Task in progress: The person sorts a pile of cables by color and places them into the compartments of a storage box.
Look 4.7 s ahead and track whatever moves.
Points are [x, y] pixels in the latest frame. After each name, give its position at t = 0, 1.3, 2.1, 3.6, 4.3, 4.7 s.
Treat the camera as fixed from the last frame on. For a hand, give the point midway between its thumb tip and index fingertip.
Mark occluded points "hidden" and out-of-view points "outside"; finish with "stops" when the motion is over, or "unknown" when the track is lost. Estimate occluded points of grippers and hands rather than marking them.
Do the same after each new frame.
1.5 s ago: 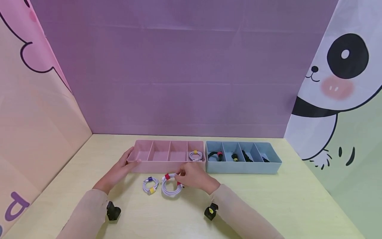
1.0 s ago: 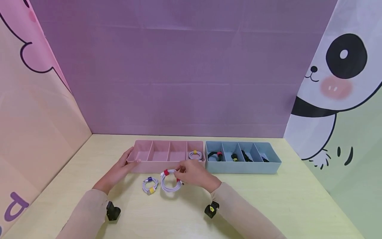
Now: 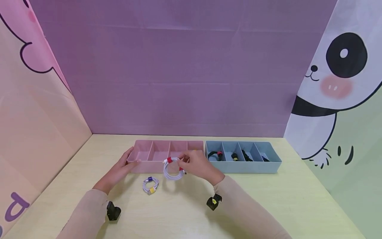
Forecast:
coiled white cable with red ties: [174, 169] [178, 153] [179, 151] [178, 155] stops
right hand: [172, 161] [177, 147] [178, 145] [175, 149] [171, 152] [168, 157]

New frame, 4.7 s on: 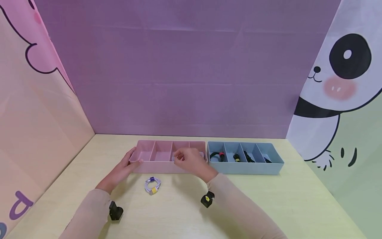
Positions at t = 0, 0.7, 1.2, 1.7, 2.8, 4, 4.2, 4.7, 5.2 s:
right hand: [170, 157] [164, 166] [161, 171] [157, 175] [151, 178] [156, 183] stops

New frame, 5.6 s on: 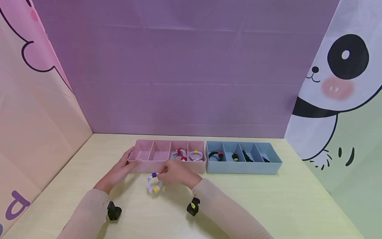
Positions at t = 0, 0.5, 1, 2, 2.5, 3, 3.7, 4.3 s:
coiled white cable with blue and yellow ties: [155, 183] [154, 173] [156, 162] [159, 151] [159, 158] stops
right hand: [155, 175] [156, 166] [157, 156] [159, 147] [162, 148] [163, 150] [167, 153] [174, 155]

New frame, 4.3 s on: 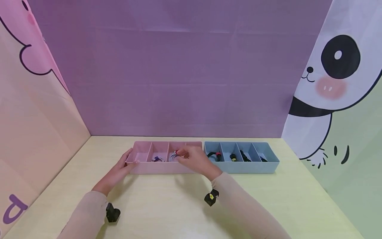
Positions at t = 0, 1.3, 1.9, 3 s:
right hand: [172, 156] [203, 156] [221, 156] [248, 156]

